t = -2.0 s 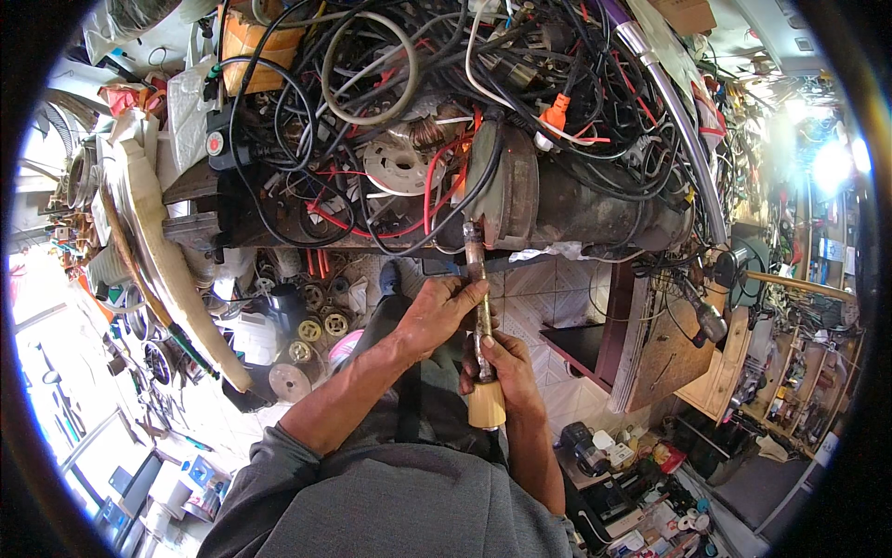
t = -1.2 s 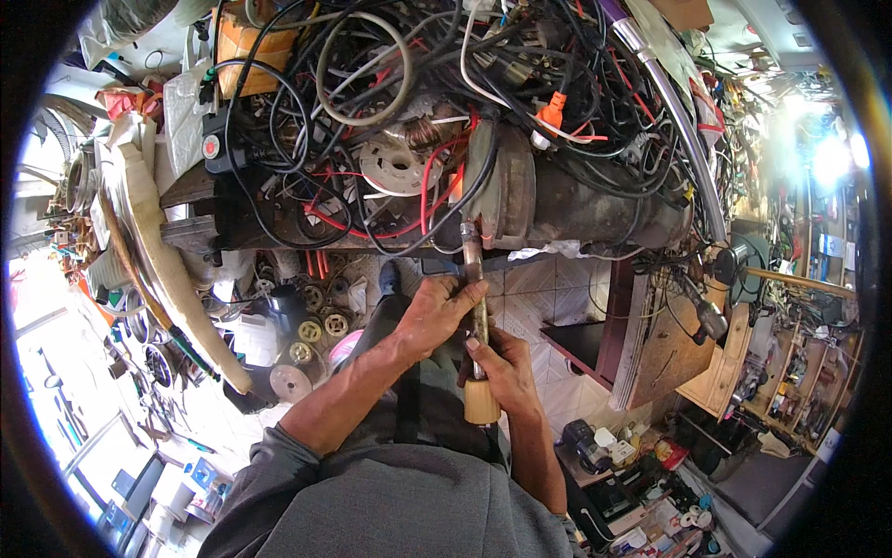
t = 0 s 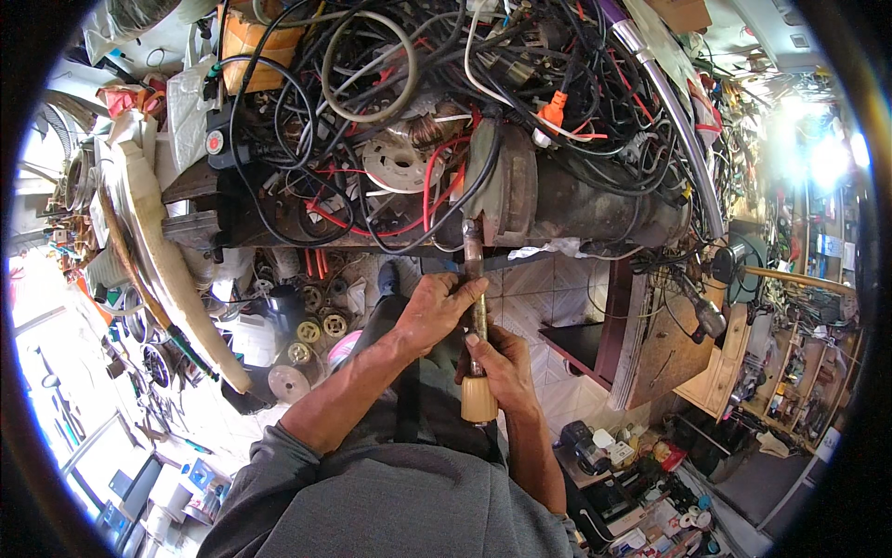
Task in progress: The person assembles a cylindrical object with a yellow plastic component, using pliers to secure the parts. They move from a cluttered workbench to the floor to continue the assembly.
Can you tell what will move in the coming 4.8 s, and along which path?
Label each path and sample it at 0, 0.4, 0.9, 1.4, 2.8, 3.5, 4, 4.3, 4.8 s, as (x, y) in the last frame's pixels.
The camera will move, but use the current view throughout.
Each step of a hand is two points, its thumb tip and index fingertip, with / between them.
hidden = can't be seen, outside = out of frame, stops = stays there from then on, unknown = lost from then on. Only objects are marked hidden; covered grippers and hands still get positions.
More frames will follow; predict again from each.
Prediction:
right hand: (468, 334)/(464, 336) (478, 332)/(466, 338) (484, 331)/(467, 339) (477, 334)/(468, 339) (485, 330)/(466, 337) (474, 331)/(464, 338) (471, 332)/(469, 334) (480, 331)/(471, 336) (471, 332)/(468, 337)

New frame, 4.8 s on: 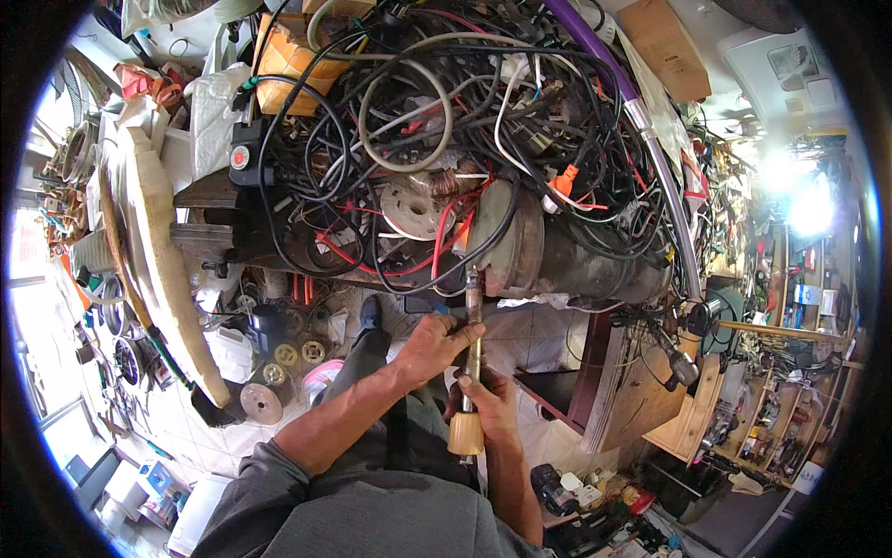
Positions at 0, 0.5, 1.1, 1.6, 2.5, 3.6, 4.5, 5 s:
right hand: (463, 373)/(458, 377) (473, 371)/(459, 376) (466, 371)/(458, 374) (468, 370)/(459, 374) (465, 369)/(453, 374) (485, 372)/(458, 374) (467, 377)/(458, 378) (477, 377)/(459, 376)

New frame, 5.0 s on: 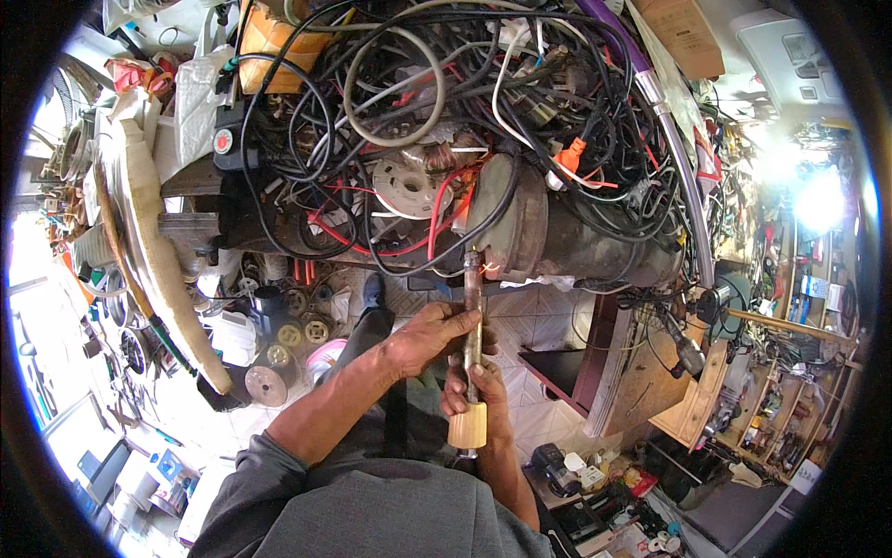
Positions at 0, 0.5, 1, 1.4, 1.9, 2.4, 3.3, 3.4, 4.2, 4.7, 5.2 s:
metal shaft with yellow plastic sleeve: (472, 356) (470, 355) (470, 355) (472, 354) (477, 353) (470, 362) (483, 351) (485, 352) (465, 363) (418, 393) (388, 433)
left hand: (480, 311)/(488, 329) (484, 319)/(478, 331) (484, 319)/(471, 329) (479, 313)/(476, 329) (489, 318)/(468, 330) (485, 351)/(485, 345) (501, 352)/(508, 341) (501, 352)/(508, 341) (442, 325)/(457, 321) (382, 346)/(395, 371) (331, 401)/(352, 417)
right hand: (477, 364)/(459, 362) (457, 368)/(453, 368) (460, 364)/(453, 366) (473, 361)/(456, 362) (489, 363)/(458, 362) (460, 390)/(461, 388) (476, 386)/(499, 372) (479, 387)/(503, 370) (487, 420)/(506, 391) (520, 350)/(520, 341) (523, 257)/(522, 254)

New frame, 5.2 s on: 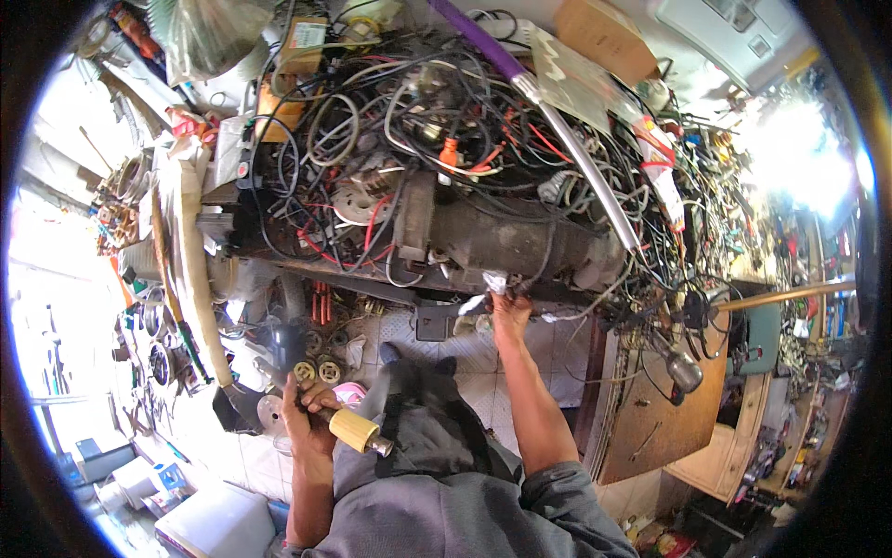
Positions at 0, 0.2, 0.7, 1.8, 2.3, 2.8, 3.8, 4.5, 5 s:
metal shaft with yellow plastic sleeve: (330, 414) (317, 408) (299, 399) (361, 480) (358, 494) (329, 532) outside outside outside
left hand: (286, 371)/(299, 388) (276, 369)/(288, 385) (259, 363)/(271, 377) (320, 463)/(336, 469) (326, 481)/(339, 482) (300, 531)/(306, 524) outside outside outside
right hand: (498, 291)/(499, 289) (493, 286)/(496, 286) (504, 284)/(509, 283) (506, 265)/(507, 267) (412, 431)/(406, 424) (390, 535)/(366, 513) (385, 553)/(366, 539) outside outside

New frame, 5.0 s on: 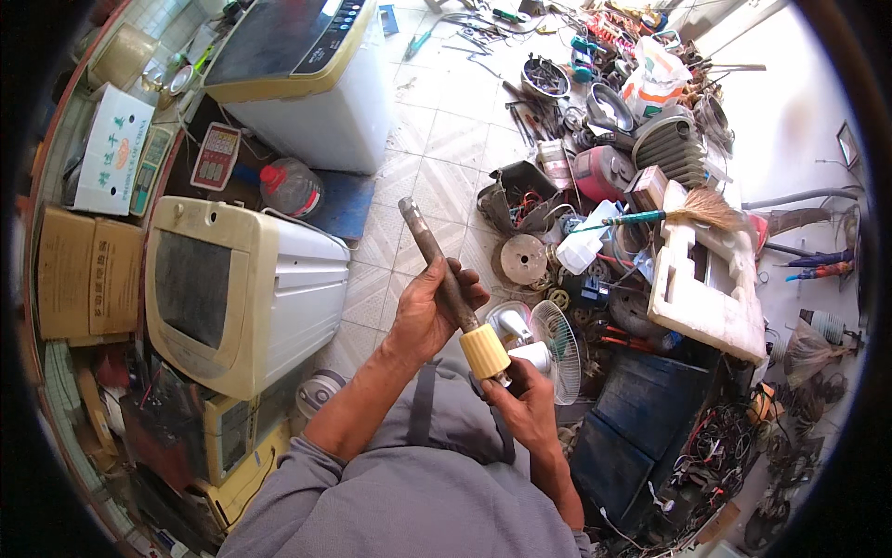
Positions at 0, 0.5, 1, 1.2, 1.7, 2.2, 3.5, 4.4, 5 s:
metal shaft with yellow plastic sleeve: (459, 303) (478, 205) (483, 115) (484, 69) (478, 3) outside outside outside outside
left hand: (430, 257)/(453, 267) (441, 180)/(461, 190) (453, 100)/(469, 108) (462, 59)/(476, 66) outside/(481, 1) outside outside outside outside
right hand: (485, 381)/(494, 361) (507, 237)/(529, 219) (517, 140)/(528, 124) (512, 91)/(521, 77) (501, 26)/(509, 22) outside outside outside outside

